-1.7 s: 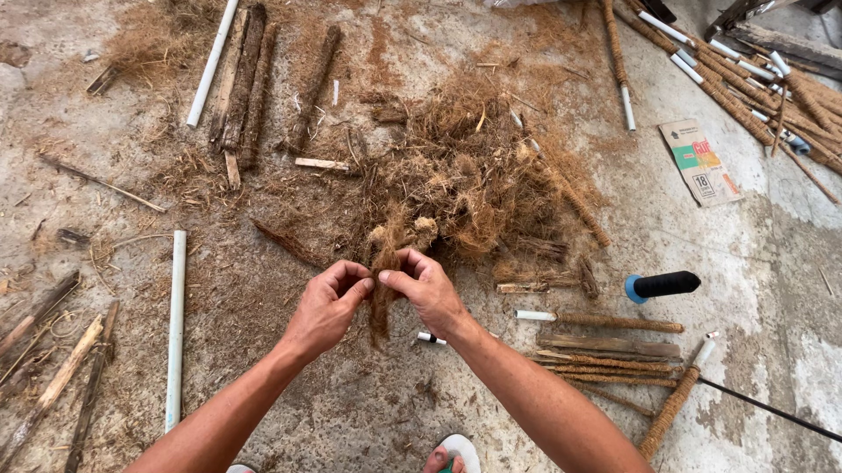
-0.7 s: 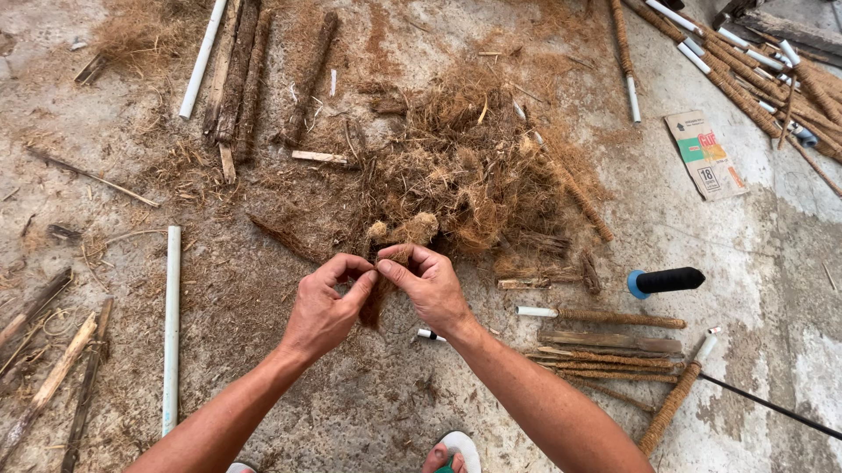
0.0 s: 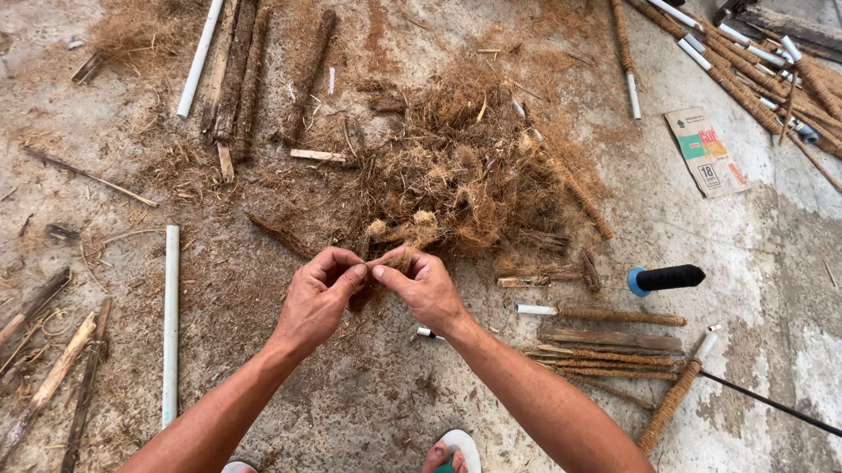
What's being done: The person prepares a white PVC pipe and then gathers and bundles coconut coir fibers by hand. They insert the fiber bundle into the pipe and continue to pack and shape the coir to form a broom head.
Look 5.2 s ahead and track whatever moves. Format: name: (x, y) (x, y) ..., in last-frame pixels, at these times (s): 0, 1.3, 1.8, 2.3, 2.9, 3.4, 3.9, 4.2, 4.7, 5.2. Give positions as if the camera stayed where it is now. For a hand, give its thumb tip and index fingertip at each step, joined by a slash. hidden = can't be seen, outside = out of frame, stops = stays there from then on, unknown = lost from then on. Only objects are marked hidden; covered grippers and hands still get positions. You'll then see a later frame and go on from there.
small bundle of brown coir fibers: (374, 273) (399, 271) (411, 246) (391, 264) (381, 249) (358, 279) (363, 258) (377, 238) (398, 224) (366, 249)
left hand: (360, 268)/(363, 271) (277, 220)/(278, 222) (327, 268)/(315, 240) (380, 289)/(384, 283) (367, 276)/(374, 276) (357, 281)/(367, 280) (348, 290)/(350, 259) (337, 292)/(346, 281) (335, 280)/(325, 257) (345, 268)/(336, 240)
right hand: (380, 271)/(372, 269) (389, 268)/(388, 269) (410, 229)/(401, 234) (401, 241)/(394, 230) (377, 263)/(370, 250) (373, 302)/(354, 260) (392, 268)/(380, 245) (407, 249)/(403, 227) (414, 238)/(412, 213) (387, 267)/(379, 246)

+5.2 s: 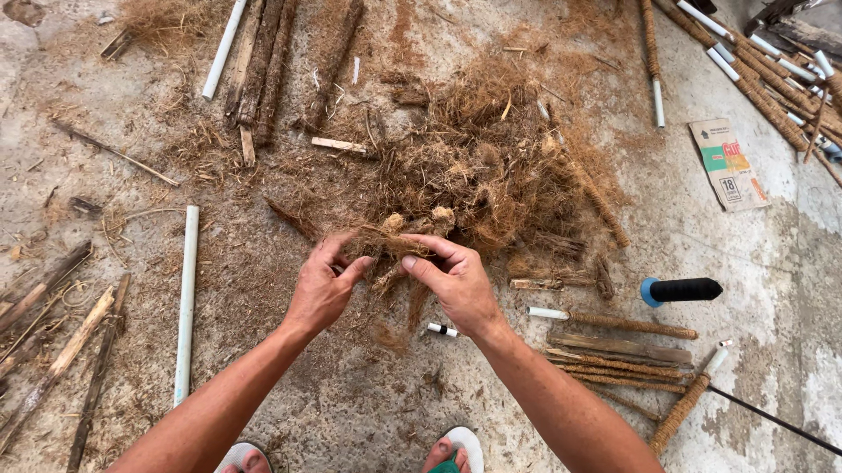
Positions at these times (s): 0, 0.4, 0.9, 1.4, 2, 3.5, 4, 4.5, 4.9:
small bundle of brown coir fibers: (385, 244) (434, 225) (433, 229) (440, 227) (416, 244) (399, 260) (398, 271) (328, 304) (348, 314)
left hand: (363, 262)/(355, 233) (317, 284)/(326, 281) (333, 252)/(299, 199) (289, 217)/(309, 215) (368, 252)/(356, 217) (385, 274)/(386, 271) (373, 285)/(377, 285) (334, 275)/(337, 274) (364, 282)/(369, 278)
right hand: (408, 264)/(400, 242) (443, 239)/(439, 216) (443, 241)/(437, 218) (458, 242)/(453, 221) (426, 246)/(417, 225) (424, 242)/(419, 232) (459, 217)/(457, 214) (496, 185)/(498, 163) (393, 265)/(387, 264)

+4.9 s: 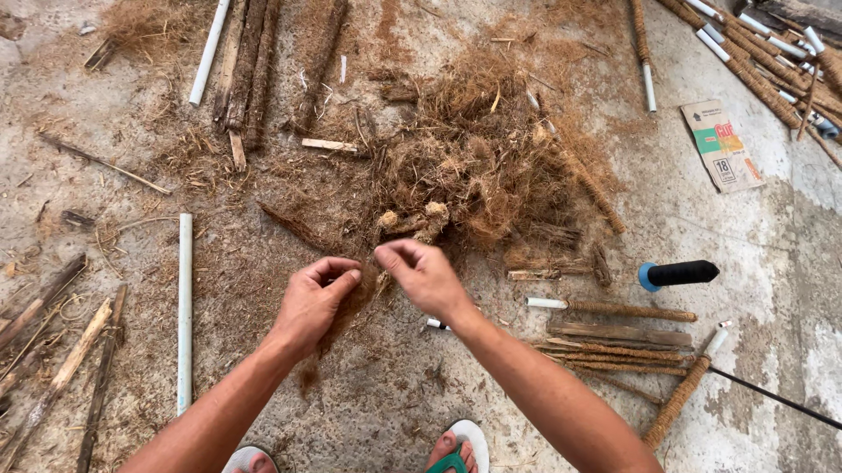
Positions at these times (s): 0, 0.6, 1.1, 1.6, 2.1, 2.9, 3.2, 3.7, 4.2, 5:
small bundle of brown coir fibers: (342, 309) (343, 322) (362, 274) hidden hidden (332, 224) (308, 261) (375, 242) (282, 208) (319, 259)
left hand: (356, 276)/(362, 272) (353, 300)/(360, 297) (327, 246)/(336, 233) (382, 277)/(373, 227) (370, 267)/(372, 220) (336, 239)/(343, 218) (278, 219)/(299, 189) (371, 280)/(380, 253) (277, 215)/(287, 198) (283, 242)/(284, 209)
right hand: (383, 258)/(378, 258) (415, 208)/(414, 190) (374, 267)/(365, 249) (417, 239)/(403, 207) (419, 226)/(406, 190) (341, 250)/(339, 211) (322, 278)/(308, 250) (408, 208)/(398, 178) (321, 293)/(322, 261) (329, 253)/(316, 242)

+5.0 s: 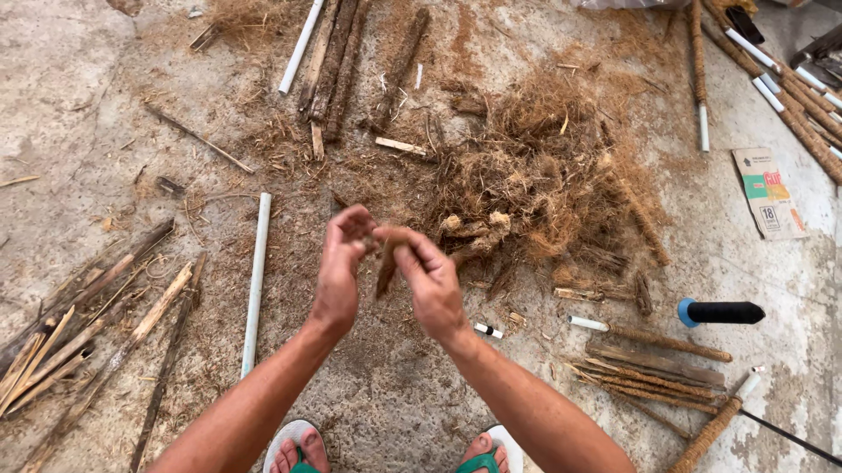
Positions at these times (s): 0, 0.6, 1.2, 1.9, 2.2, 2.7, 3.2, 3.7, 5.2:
small bundle of brown coir fibers: (388, 256) (419, 262) hidden hidden hidden (402, 243) (335, 259) (404, 243) hidden
left hand: (365, 236)/(364, 206) (414, 278)/(421, 249) (344, 225)/(339, 193) (386, 248)/(390, 233) (334, 223)/(328, 189) (396, 261)/(405, 243) (302, 215)/(321, 195) (398, 269)/(402, 250) (340, 226)/(339, 195)
right hand: (401, 252)/(385, 241) (457, 209)/(438, 187) (370, 274)/(363, 234) (391, 244)/(383, 216) (365, 275)/(352, 240) (451, 195)/(426, 170) (344, 277)/(339, 246) (438, 198)/(421, 176) (366, 275)/(363, 233)

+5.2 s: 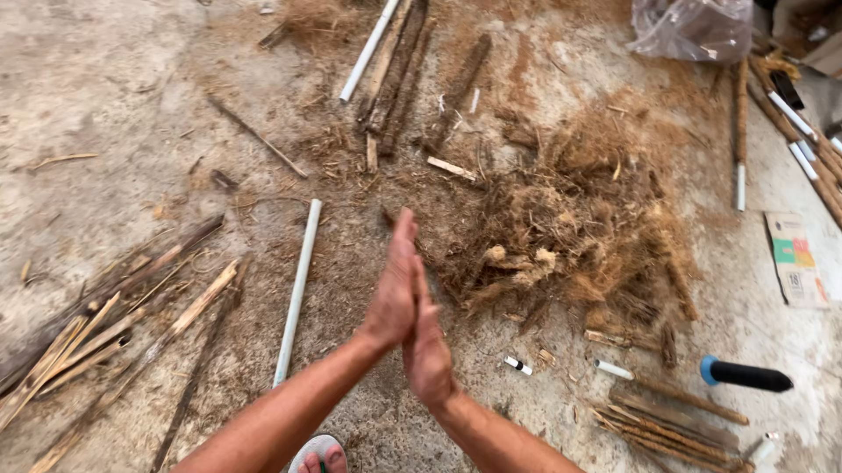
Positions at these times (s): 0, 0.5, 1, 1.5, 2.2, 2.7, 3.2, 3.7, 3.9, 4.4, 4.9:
small bundle of brown coir fibers: hidden (440, 269) (480, 243) (521, 241) (487, 249) (459, 299) (564, 223) (663, 267) (592, 275) (355, 300) (362, 299)
long white PVC pipe: (297, 294) (297, 294) (292, 321) (391, 245) (503, 319) (499, 362) outside outside outside (292, 437) (284, 436)
left hand: (408, 244)/(406, 209) (430, 247)/(438, 232) (324, 264)/(301, 253) (373, 269)/(374, 254) (462, 320)/(470, 303) (465, 342)/(475, 322) (270, 412)/(280, 372) outside outside (286, 449)/(292, 418) (286, 455)/(279, 426)
right hand: (433, 302)/(426, 253) (450, 252)/(459, 215) (487, 275)/(490, 245) (542, 277)/(544, 240) (580, 309)/(578, 275) (568, 350)/(555, 325) (632, 296)/(632, 251) (721, 347)/(736, 294) (627, 343)/(623, 303) (383, 335)/(365, 308) (373, 328)/(365, 296)

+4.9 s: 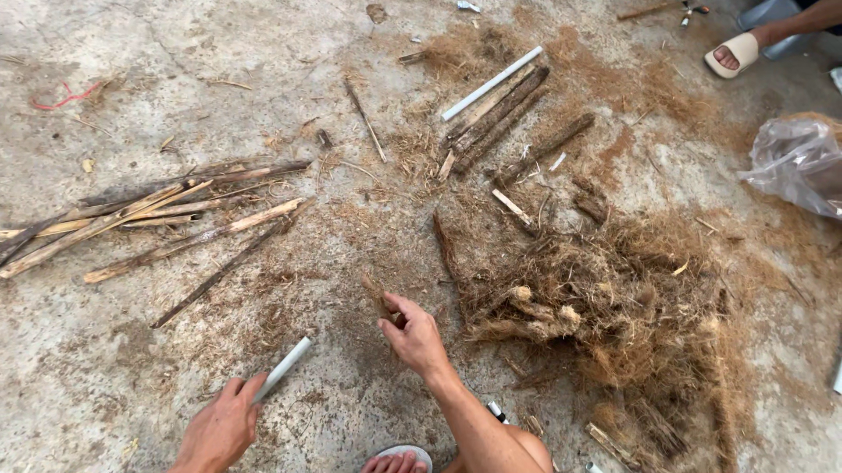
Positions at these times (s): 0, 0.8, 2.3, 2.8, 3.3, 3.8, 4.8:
small bundle of brown coir fibers: (382, 300) (395, 318) (395, 318) (395, 318) (395, 318) (395, 318) hidden
long white PVC pipe: (263, 386) (268, 381) (281, 366) (281, 368) (279, 371) (279, 369) (320, 376)
fluffy orange-brown coir clump: (616, 361) (616, 361) (616, 361) (616, 361) (616, 361) (615, 352) (629, 266)
coconut husk chunk with pale ends: (537, 318) (530, 315) (517, 317) stops
left hand: (256, 406)/(263, 378) (255, 398)/(250, 364) (281, 378)/(274, 355) (276, 375)/(267, 353) (271, 378)/(263, 356) (267, 380)/(259, 360) (463, 326)/(443, 296)
right hand: (379, 322)/(385, 293) (499, 297)/(519, 283) (622, 297)/(630, 288) (707, 285)/(704, 278) (702, 322)/(692, 306) (633, 334)/(649, 323) (695, 246)/(700, 219)

